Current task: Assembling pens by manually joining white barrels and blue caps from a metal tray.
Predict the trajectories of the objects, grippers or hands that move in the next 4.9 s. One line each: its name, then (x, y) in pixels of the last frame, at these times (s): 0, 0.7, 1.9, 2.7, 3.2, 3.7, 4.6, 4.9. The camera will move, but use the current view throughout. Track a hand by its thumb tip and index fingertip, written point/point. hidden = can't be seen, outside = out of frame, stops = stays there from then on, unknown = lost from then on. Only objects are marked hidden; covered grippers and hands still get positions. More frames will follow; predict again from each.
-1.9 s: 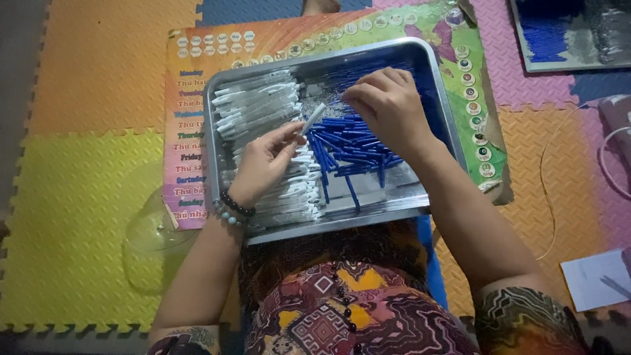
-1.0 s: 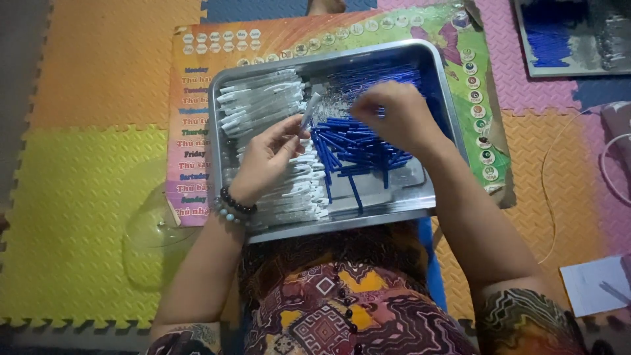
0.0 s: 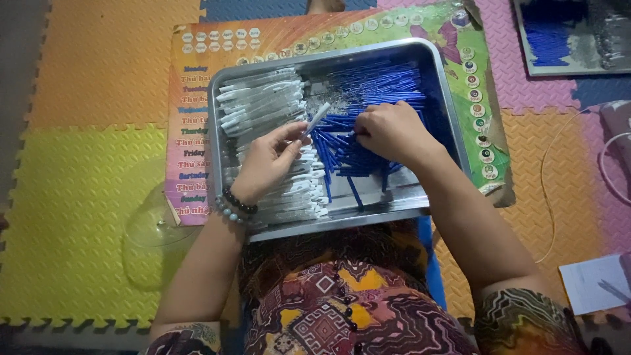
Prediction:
white and clear pen barrel: (314, 121) (318, 127) (325, 127) (326, 129) (315, 126) (141, 176) hidden hidden
blue pen cap tube: hidden (344, 104) (343, 106) (344, 108) (329, 108) (145, 156) hidden hidden
left hand: (299, 142)/(307, 123) (301, 148)/(310, 126) (308, 152)/(316, 133) (309, 153)/(318, 134) (298, 149)/(307, 128) (137, 198)/(138, 191) (246, 126)/(247, 105) (234, 127)/(242, 113)
right hand: (362, 135)/(361, 131) (355, 108)/(346, 101) (351, 100)/(349, 96) (344, 110)/(343, 111) (352, 92)/(349, 90) (333, 164)/(330, 160) (337, 184)/(329, 170) (336, 183)/(330, 173)

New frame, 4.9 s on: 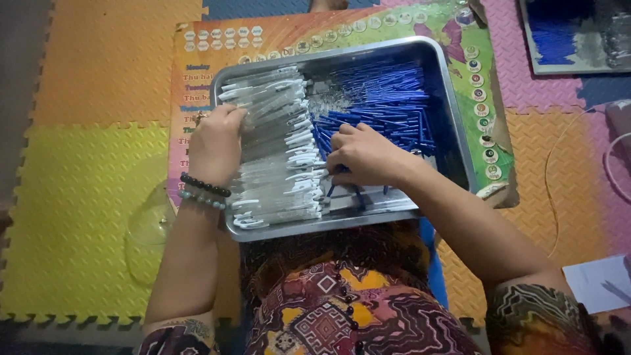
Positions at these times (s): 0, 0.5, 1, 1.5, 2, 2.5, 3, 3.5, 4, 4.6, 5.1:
white and clear pen barrel: (254, 114) (267, 113) (332, 155) (334, 149) (331, 158) (311, 141) (309, 142) (319, 153) (323, 155) (322, 157) (325, 166)
thin blue ink refill: hidden hidden hidden hidden hidden hidden hidden hidden (354, 112) (345, 115) (341, 130)
left hand: (238, 126)/(245, 112) (271, 114)/(252, 91) (333, 141)/(331, 119) (338, 143)/(339, 124) (334, 139)/(338, 122) (304, 118)/(302, 91) (303, 120)/(299, 92) (317, 134)/(317, 107) (323, 142)/(330, 119) (323, 145)/(331, 122) (327, 154)/(336, 129)
right hand: (338, 182)/(333, 172) (346, 182)/(345, 172) (358, 99)/(359, 85) (342, 115)/(340, 103) (338, 123)/(333, 119) (341, 169)/(343, 158) (379, 94)/(373, 93) (393, 98)/(393, 98) (364, 107)/(355, 105) (367, 94)/(358, 93) (343, 115)/(341, 119)

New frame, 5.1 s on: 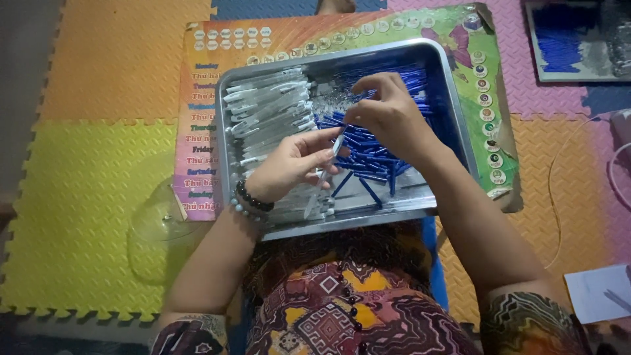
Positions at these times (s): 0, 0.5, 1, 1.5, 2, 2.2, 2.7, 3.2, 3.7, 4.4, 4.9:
white and clear pen barrel: (328, 165) (332, 165) (330, 165) (334, 167) (339, 169) (339, 169) (337, 166) (337, 167) (337, 169) (340, 175) (341, 175)
blue pen cap tube: hidden hidden (367, 128) (354, 108) (350, 121) (350, 121) (346, 122) (344, 126) (344, 129) (348, 134) (350, 138)
left hand: (331, 152)/(340, 128) (329, 150)/(332, 108) (328, 145)/(338, 122) (336, 150)/(342, 129) (339, 149)/(346, 132) (340, 150)/(347, 133) (337, 146)/(343, 131) (339, 146)/(345, 130) (339, 148)/(345, 132) (341, 155)/(353, 141) (343, 155)/(352, 140)
right hand: (347, 114)/(346, 118) (369, 132)/(371, 125) (370, 134)/(367, 128) (355, 107)/(357, 86) (353, 112)/(355, 100) (353, 109)/(353, 103) (349, 110)/(349, 113) (343, 123)/(346, 126) (342, 124)/(346, 127) (343, 128)/(349, 131) (342, 133)/(354, 132)

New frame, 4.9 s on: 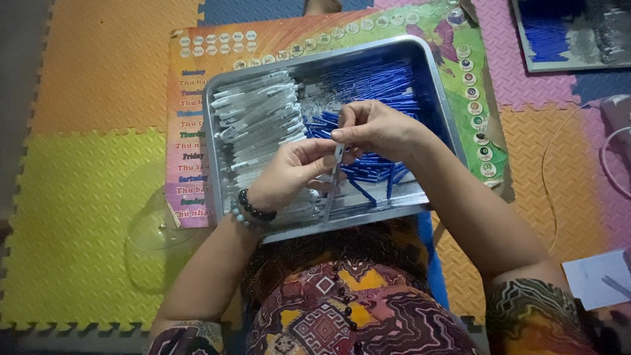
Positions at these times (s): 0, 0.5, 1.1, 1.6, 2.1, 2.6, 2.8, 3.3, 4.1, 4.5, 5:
white and clear pen barrel: (334, 177) (321, 162) (159, 189) hidden hidden hidden hidden hidden hidden hidden hidden
blue pen cap tube: (341, 141) (327, 128) (164, 180) hidden hidden hidden hidden hidden hidden hidden hidden
white and clear pen barrel: hidden hidden hidden hidden hidden (302, 146) (309, 135) (318, 140) (316, 142) (326, 141) (323, 139)
left hand: (335, 158)/(344, 143) (319, 149)/(326, 126) (161, 191)/(159, 187) (181, 130)/(176, 123) (264, 164)/(262, 159) (307, 143)/(308, 140) (323, 143)/(310, 105) (322, 126)/(315, 113) (320, 119)/(315, 109) (332, 131)/(328, 122) (325, 124)/(325, 114)
right hand: (333, 136)/(345, 135) (334, 110)/(336, 117) (331, 122)/(329, 117) (332, 116)/(326, 115) (343, 101)/(341, 98) (354, 94)/(346, 84) (348, 103)/(345, 92) (341, 105)/(338, 98) (334, 111)/(336, 104) (334, 110)/(336, 101) (368, 99)/(368, 96)

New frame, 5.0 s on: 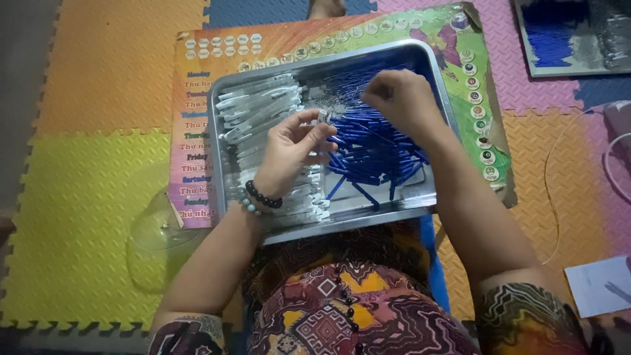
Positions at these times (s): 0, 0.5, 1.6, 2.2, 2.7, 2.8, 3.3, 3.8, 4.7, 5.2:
white and clear pen barrel: (322, 138) (323, 141) (330, 146) (317, 137) (322, 144) (323, 144) (332, 146) (333, 146) (337, 134) (337, 138)
blue pen cap tube: hidden hidden hidden (338, 121) (338, 103) (339, 104) (347, 103) (344, 110) (352, 97) (349, 106)
left hand: (325, 123)/(325, 113) (327, 135)/(320, 103) (335, 150)/(341, 126) (320, 129)/(310, 92) (325, 135)/(321, 112) (326, 137)/(323, 113) (338, 150)/(337, 126) (340, 150)/(338, 127) (334, 157)/(336, 129) (336, 159)/(337, 132)
right hand: (368, 99)/(367, 95) (365, 129)/(367, 125) (345, 102)/(341, 102) (342, 127)/(343, 121) (347, 104)/(340, 101) (347, 104)/(339, 101) (343, 114)/(339, 89) (348, 96)/(345, 91) (356, 88)/(354, 88) (351, 99)/(353, 103)

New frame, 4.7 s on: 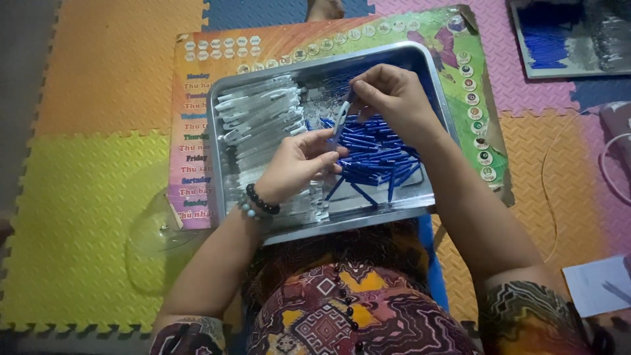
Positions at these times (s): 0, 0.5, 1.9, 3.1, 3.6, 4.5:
white and clear pen barrel: (336, 134) (336, 138) (345, 140) (145, 202) hidden hidden
blue pen cap tube: (351, 97) (348, 105) (357, 106) (143, 185) hidden hidden
left hand: (333, 157)/(335, 129) (335, 159)/(336, 131) (340, 164)/(344, 138) (153, 222)/(147, 217) (158, 125)/(150, 115) (287, 106)/(276, 81)
right hand: (355, 88)/(353, 88) (350, 98)/(352, 103) (356, 99)/(363, 105) (333, 114)/(336, 113) (334, 116)/(335, 113) (346, 86)/(352, 72)

